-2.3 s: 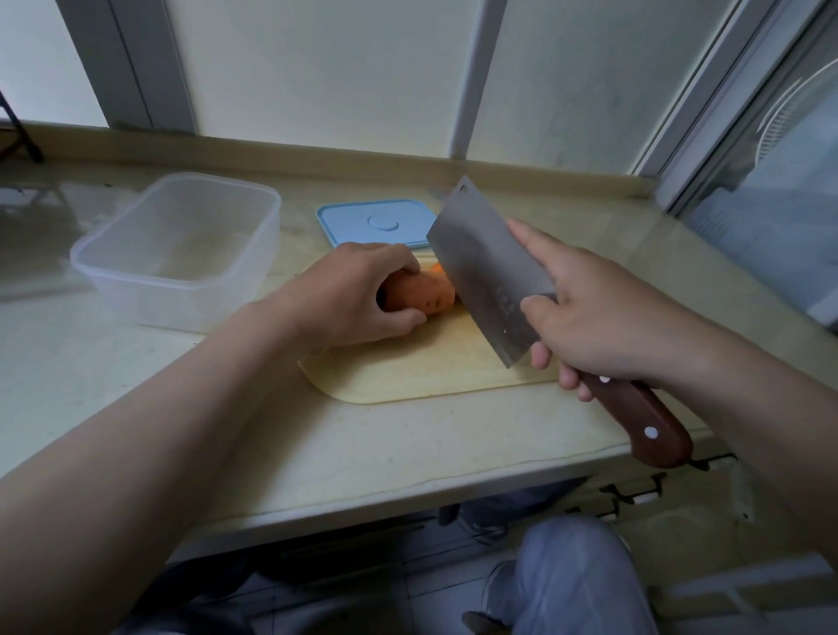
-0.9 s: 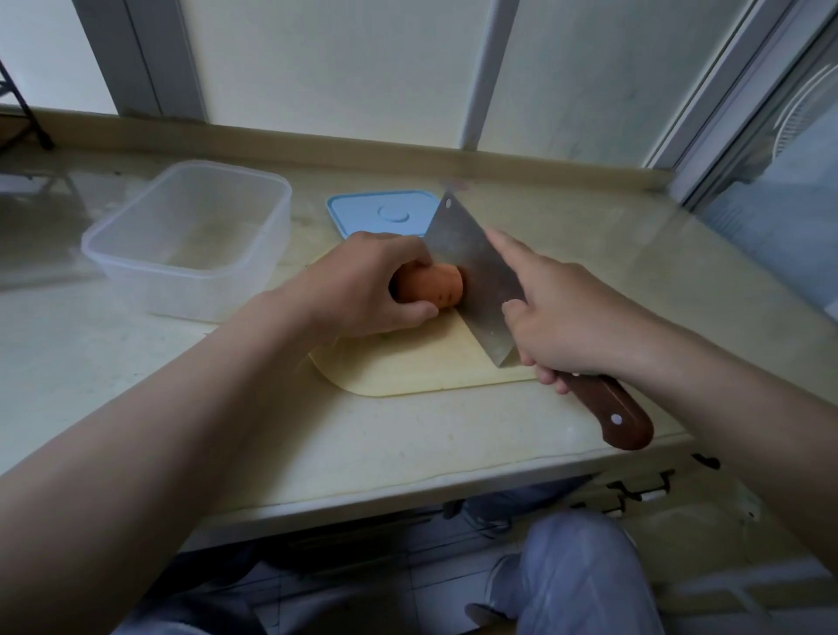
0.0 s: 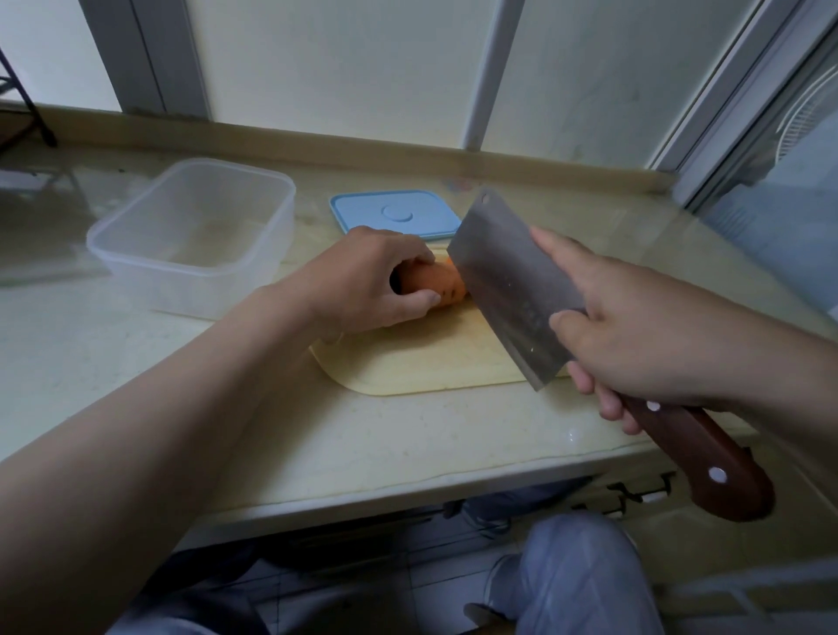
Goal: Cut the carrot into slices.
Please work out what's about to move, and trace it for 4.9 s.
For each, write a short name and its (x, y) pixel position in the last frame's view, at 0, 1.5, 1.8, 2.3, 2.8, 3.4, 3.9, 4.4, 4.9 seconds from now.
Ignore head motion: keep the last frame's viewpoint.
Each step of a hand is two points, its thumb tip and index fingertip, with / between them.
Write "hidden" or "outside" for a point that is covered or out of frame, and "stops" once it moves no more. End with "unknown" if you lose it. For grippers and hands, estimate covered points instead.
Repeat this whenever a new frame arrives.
cleaver with wooden handle: (540, 312) (524, 285) (525, 299) (474, 293) (515, 276) (514, 282) (508, 288) (490, 278) (503, 272)
right hand: (555, 304)/(526, 204) (544, 286)/(520, 194) (542, 298)/(517, 202) (494, 304)/(464, 218) (532, 274)/(516, 182) (529, 281)/(512, 189) (529, 289)/(491, 198) (515, 286)/(489, 193) (527, 274)/(499, 177)

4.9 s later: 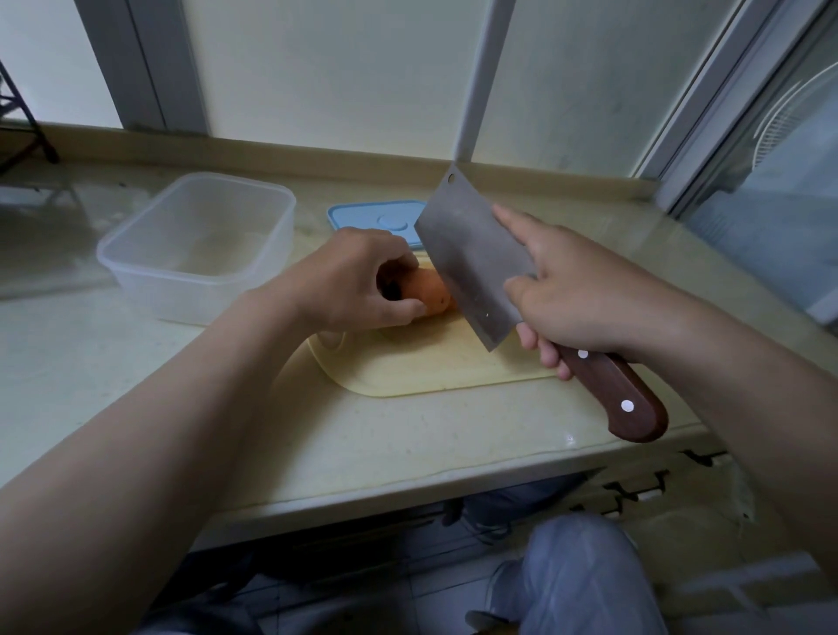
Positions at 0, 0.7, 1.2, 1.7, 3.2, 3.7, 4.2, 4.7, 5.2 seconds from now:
cleaver with wooden handle: (496, 276) (501, 278) (525, 300) (472, 293) (471, 300) (454, 289) (502, 260) (495, 271) (494, 275)
left hand: (421, 302)/(415, 269) (421, 302)/(413, 270) (425, 299)/(416, 269) (425, 306)/(418, 271) (431, 309)/(417, 273) (432, 310)/(415, 279) (405, 308)/(404, 264) (407, 306)/(412, 267) (412, 303)/(410, 265)
right hand: (520, 277)/(490, 187) (526, 277)/(490, 187) (547, 297)/(507, 203) (492, 299)/(467, 216) (499, 313)/(460, 224) (484, 312)/(450, 222) (526, 263)/(510, 174) (520, 275)/(492, 183) (519, 281)/(485, 188)

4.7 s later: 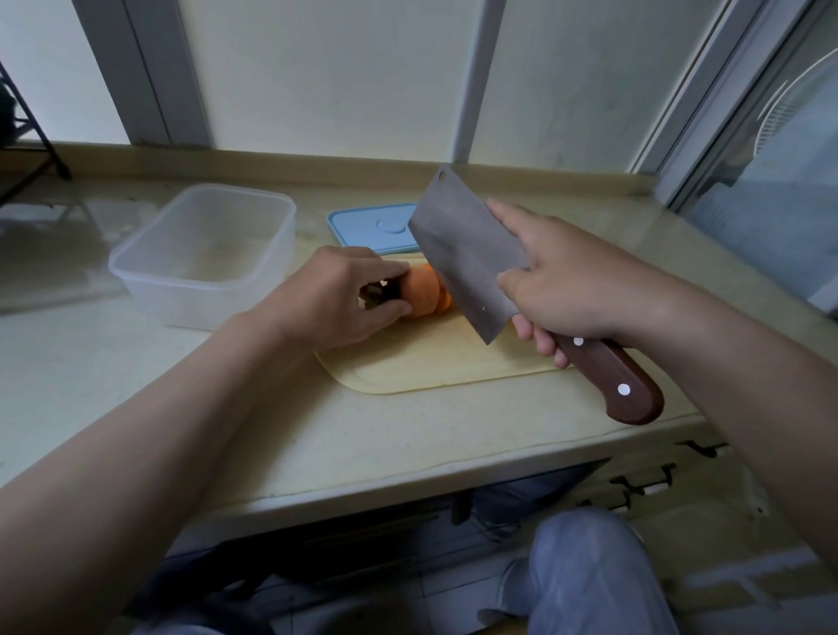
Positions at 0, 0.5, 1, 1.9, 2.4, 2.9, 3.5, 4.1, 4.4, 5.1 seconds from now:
cleaver with wooden handle: (488, 270) (488, 273) (488, 275) (492, 283) (454, 270) (443, 272) (432, 279) (479, 268) (490, 255) (486, 267)
carrot with stem end: (416, 289) (417, 289) (413, 292) (415, 292) (403, 284) (400, 281) (402, 289) stops
left hand: (404, 306)/(409, 268) (409, 303)/(407, 266) (399, 287)/(370, 299) (393, 299)/(375, 310) (388, 289)/(368, 305) (386, 285)/(365, 306) (386, 299)/(361, 310) (393, 310)/(359, 314) (394, 311)/(360, 312) (398, 305)/(386, 268)
right hand: (512, 273)/(482, 185) (512, 279)/(476, 190) (511, 280)/(477, 193) (519, 282)/(474, 197) (484, 277)/(435, 199) (478, 277)/(430, 199) (459, 295)/(420, 209) (507, 272)/(471, 185) (516, 255)/(480, 167) (513, 266)/(471, 177)

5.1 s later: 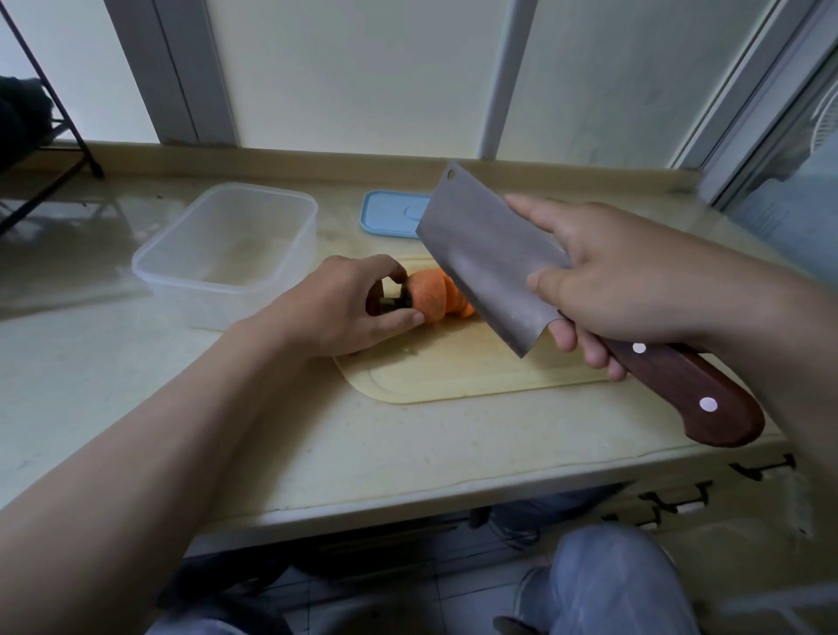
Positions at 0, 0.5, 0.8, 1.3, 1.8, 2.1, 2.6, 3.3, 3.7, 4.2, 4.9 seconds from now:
cleaver with wooden handle: (515, 274) (528, 288) (530, 294) (528, 300) (532, 307) (528, 306) (482, 286) (459, 283) (442, 278) (462, 278) (450, 281)
carrot with stem end: (424, 296) (427, 296) (428, 297) (429, 295) (428, 294) (429, 293) (413, 284) (411, 293) (407, 284) (419, 290) (415, 291)
left hand: (420, 310)/(409, 270) (427, 310)/(411, 272) (425, 312)/(409, 277) (427, 313)/(418, 274) (420, 307)/(416, 274) (421, 306)/(419, 279) (413, 285)/(409, 272) (404, 281)/(407, 278) (403, 270)/(403, 280) (415, 313)/(418, 286) (415, 299)/(394, 286)
right hand: (545, 273)/(501, 176) (556, 279)/(505, 182) (559, 281)/(515, 195) (546, 285)/(595, 324) (550, 296)/(610, 336) (547, 295)/(508, 202) (513, 290)/(455, 198) (490, 292)/(433, 207) (476, 299)/(432, 196) (502, 281)/(440, 201) (480, 297)/(435, 203)

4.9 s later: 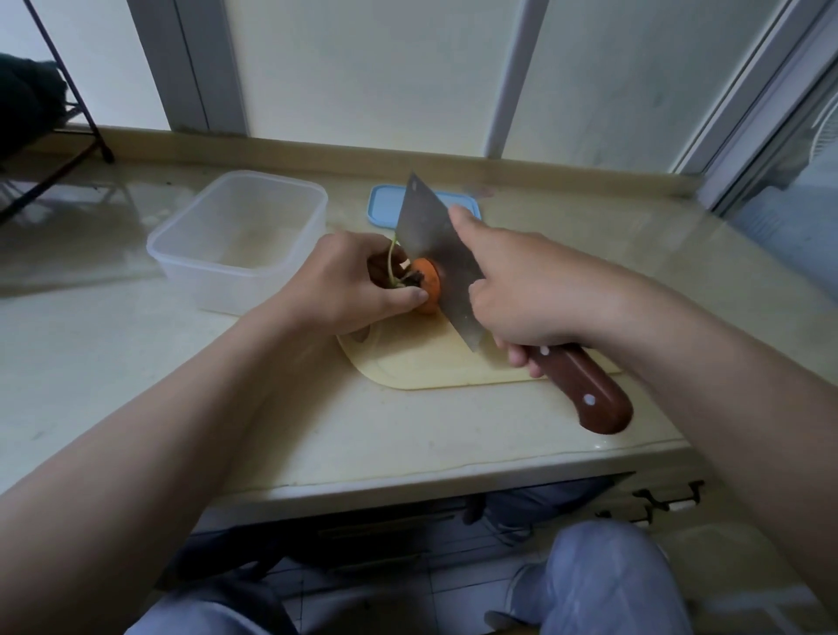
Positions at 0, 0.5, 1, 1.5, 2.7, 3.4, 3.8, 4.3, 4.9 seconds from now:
cleaver with wooden handle: (457, 271) (443, 262) (456, 268) (441, 268) (497, 252) (493, 257) (491, 271) (533, 256) (539, 262)
carrot with stem end: (422, 281) (411, 272) (420, 282) (415, 277) (398, 289) (412, 286) (409, 287) (380, 250) (385, 259)
left hand: (421, 289)/(401, 276) (409, 292)/(405, 258) (423, 301)/(409, 278) (418, 293)/(399, 273) (400, 311)/(401, 271) (415, 298)/(406, 266) (420, 309)/(408, 265) (380, 277)/(383, 231) (405, 251)/(393, 185)
right hand: (486, 287)/(444, 195) (471, 279)/(432, 187) (490, 273)/(437, 197) (468, 296)/(432, 198) (521, 257)/(480, 173) (519, 257)/(488, 174) (515, 270)/(483, 191) (557, 256)/(534, 170) (570, 266)/(532, 177)

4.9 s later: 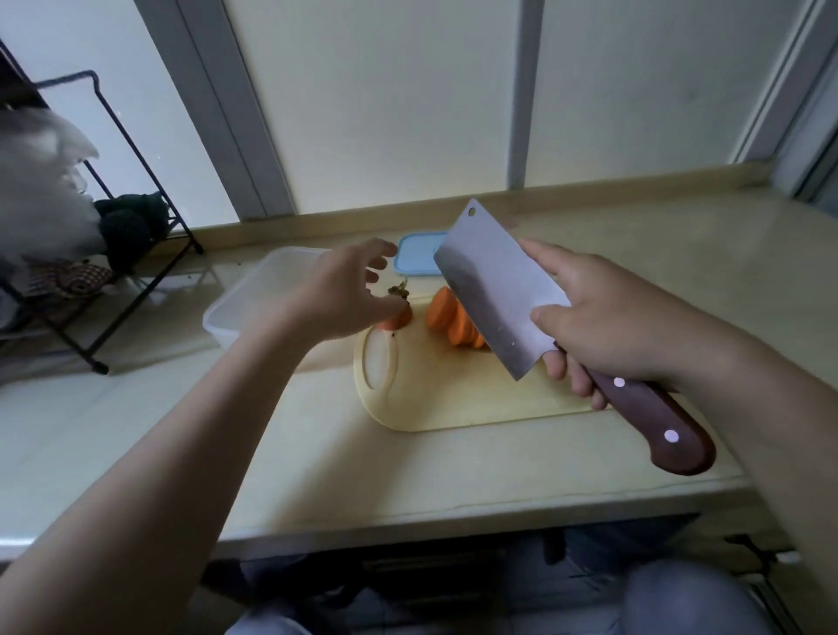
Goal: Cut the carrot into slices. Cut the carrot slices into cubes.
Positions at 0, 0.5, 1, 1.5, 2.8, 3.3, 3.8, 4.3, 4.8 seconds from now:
cleaver with wooden handle: (520, 304) (507, 329) (559, 304) (647, 300) (725, 321) (740, 318) (733, 313) (618, 275) (632, 274)
small carrot root tip: hidden hidden hidden hidden (613, 311) (616, 297) (534, 236) (454, 296) (384, 349)
left hand: (406, 304)/(394, 245) (371, 325)/(375, 298) (393, 338)/(400, 325) (454, 341)/(450, 318) (601, 307)/(603, 286) (612, 301)/(630, 292) (546, 238)/(546, 238) (394, 252)/(367, 274) (381, 284)/(370, 293)
right hand: (550, 305)/(502, 226) (537, 331)/(482, 271) (585, 312)/(566, 300) (674, 312)/(654, 299) (747, 336)/(731, 323) (756, 337)/(741, 321) (745, 330)/(736, 317) (634, 290)/(626, 283) (649, 291)/(639, 281)

